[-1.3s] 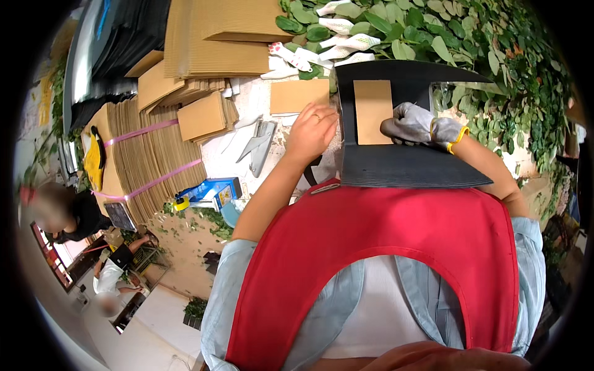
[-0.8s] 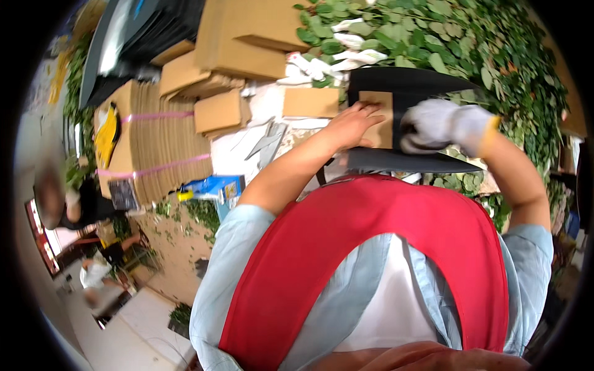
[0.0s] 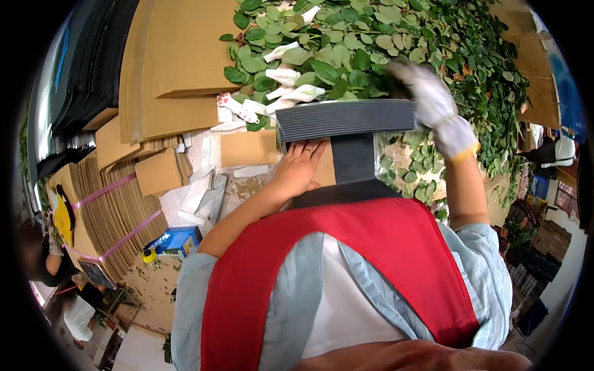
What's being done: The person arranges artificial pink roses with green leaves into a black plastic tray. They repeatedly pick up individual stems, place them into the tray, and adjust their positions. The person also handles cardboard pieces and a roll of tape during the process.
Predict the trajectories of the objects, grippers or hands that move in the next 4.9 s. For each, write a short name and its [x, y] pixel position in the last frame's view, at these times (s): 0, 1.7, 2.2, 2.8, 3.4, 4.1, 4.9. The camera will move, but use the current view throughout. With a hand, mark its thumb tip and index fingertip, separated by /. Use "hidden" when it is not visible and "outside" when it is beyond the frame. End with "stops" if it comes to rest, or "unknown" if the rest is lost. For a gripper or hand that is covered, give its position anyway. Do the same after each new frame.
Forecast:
leafy pink rose stems: [339, 65] [335, 26] [353, 16] [356, 147] [356, 146] [345, 145] [345, 145]
leafy pink rose stem: hidden hidden hidden hidden [329, 62] [360, 27] [359, 162]
left hand: [317, 186]/[323, 141] [304, 169]/[315, 151] [313, 179]/[322, 164] [311, 178]/[313, 161] [310, 172]/[316, 150] [300, 160]/[307, 139] [312, 156]/[313, 132]
right hand: [393, 79]/[390, 67] [403, 44]/[396, 36] [417, 41]/[410, 33] [401, 144]/[393, 136] [404, 135]/[393, 128] [432, 67]/[417, 50] [356, 157]/[351, 149]

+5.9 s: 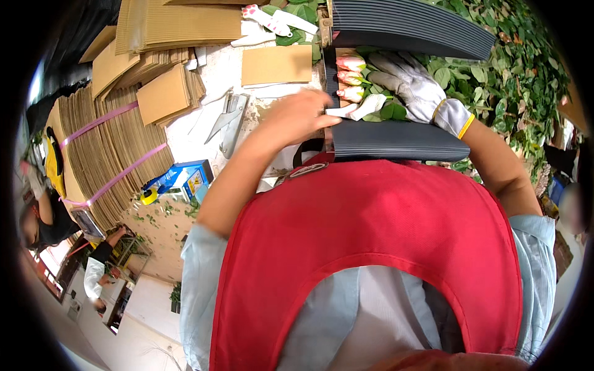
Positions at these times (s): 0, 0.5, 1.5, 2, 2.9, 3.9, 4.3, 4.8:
leafy pink rose stems: [382, 107] [382, 107] [382, 107] [382, 107] [366, 112] [367, 109] [364, 110] [369, 107]
left hand: [318, 119]/[306, 106] [332, 127]/[313, 119] [347, 97]/[352, 74] [349, 94]/[352, 69] [330, 85]/[323, 63] [351, 107]/[350, 79] stops
right hand: [389, 102]/[374, 76] [391, 104]/[375, 79] [383, 65]/[372, 52] [377, 83]/[387, 78] [352, 92]/[361, 83] [384, 105]/[384, 95] [381, 112]/[382, 109] [388, 117]/[385, 111]

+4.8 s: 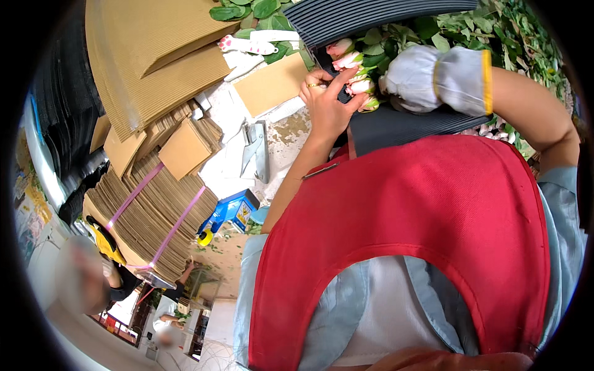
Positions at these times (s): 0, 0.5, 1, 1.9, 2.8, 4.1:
black corrugated wrapping sheet: [373, 19] [373, 19] [373, 19] [316, 33] [403, 27] [390, 14]
small brown cardboard rectangle: [270, 83] [270, 83] [270, 83] [270, 83] [270, 83] [374, 73]
leafy pink rose stems: [379, 98] [388, 98] [393, 102] [393, 102] hidden hidden
leafy pink rose stems: [371, 52] [370, 52] [364, 52] [388, 65] hidden hidden
left hand: [364, 98]/[356, 72] [362, 96]/[353, 70] [362, 91]/[355, 67] [366, 87]/[357, 59] [347, 75]/[348, 91] [371, 95]/[363, 60]
right hand: [403, 95]/[398, 90] [392, 68]/[389, 62] [384, 53]/[375, 46] [311, 37]/[290, 17] [455, 87]/[439, 71] [391, 69]/[397, 71]

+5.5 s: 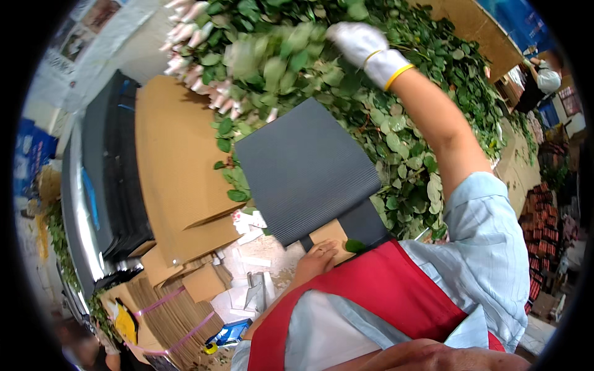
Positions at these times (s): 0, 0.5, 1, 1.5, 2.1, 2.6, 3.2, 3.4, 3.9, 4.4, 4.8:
pair of roses with white net sleeves: [278, 51] [352, 171] [366, 224] [364, 205] stops
left hand: [332, 261]/[337, 251] [337, 250]/[334, 229] [326, 254]/[327, 233] [324, 259]/[332, 245] [314, 248]/[314, 232] [298, 241]/[299, 225] [266, 242]/[267, 235] [268, 239]/[268, 233] [284, 238]/[282, 233] [310, 253]/[310, 236] [307, 252]/[310, 229]
right hand: [340, 41]/[332, 35] [443, 125]/[422, 103] [408, 194]/[406, 190] [405, 202]/[398, 190] [422, 212]/[425, 197] [468, 262]/[470, 250] [482, 238]/[485, 229] [510, 252]/[510, 250] [485, 238]/[485, 231] [491, 224]/[491, 215] [483, 229]/[482, 222]

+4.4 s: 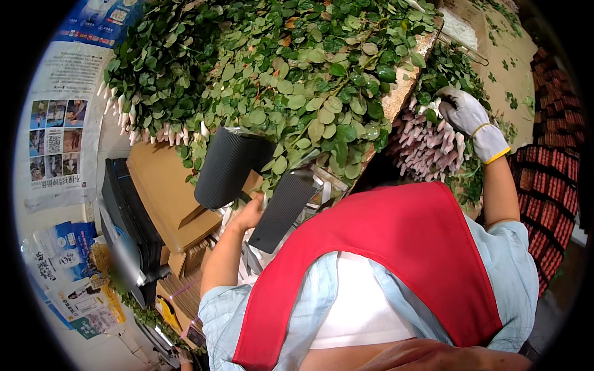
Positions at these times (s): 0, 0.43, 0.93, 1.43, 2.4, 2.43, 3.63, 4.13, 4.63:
pair of roses with white net sleeves: [292, 153] [292, 153] [292, 160] [298, 171] [286, 156] [286, 159] outside outside outside
large bunch of net-sleeved roses: [447, 79] [447, 79] [447, 79] [447, 79] [447, 79] [447, 79] [447, 79] [447, 79] [452, 102]
left hand: [274, 212]/[272, 198] [272, 212]/[270, 193] [277, 214]/[270, 193] [285, 211]/[278, 195] [252, 205]/[236, 180] [252, 202]/[238, 180] [275, 204]/[289, 203] [257, 200]/[257, 208] [234, 191]/[238, 206]
right hand: [445, 104]/[441, 93] [439, 114]/[436, 107] [302, 128]/[293, 124] [261, 157]/[252, 165] [250, 179]/[233, 172] [251, 177]/[232, 172] [370, 15]/[370, 9] [499, 106]/[499, 92] [443, 93]/[445, 83]

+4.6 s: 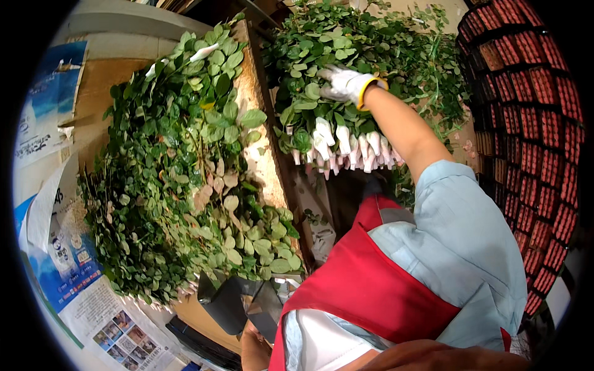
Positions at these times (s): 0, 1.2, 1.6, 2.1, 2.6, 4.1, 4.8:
large bunch of net-sleeved roses: [339, 93] [340, 89] [361, 70] outside [72, 230] [175, 290] [189, 340]
left hand: [247, 305]/[259, 307] [247, 308]/[260, 308] [258, 305]/[266, 303] [258, 293]/[264, 291] outside [260, 327]/[261, 323] [252, 301]/[250, 301]
right hand: [325, 88]/[320, 68] [331, 59]/[340, 59] [372, 17]/[374, 25] unknown

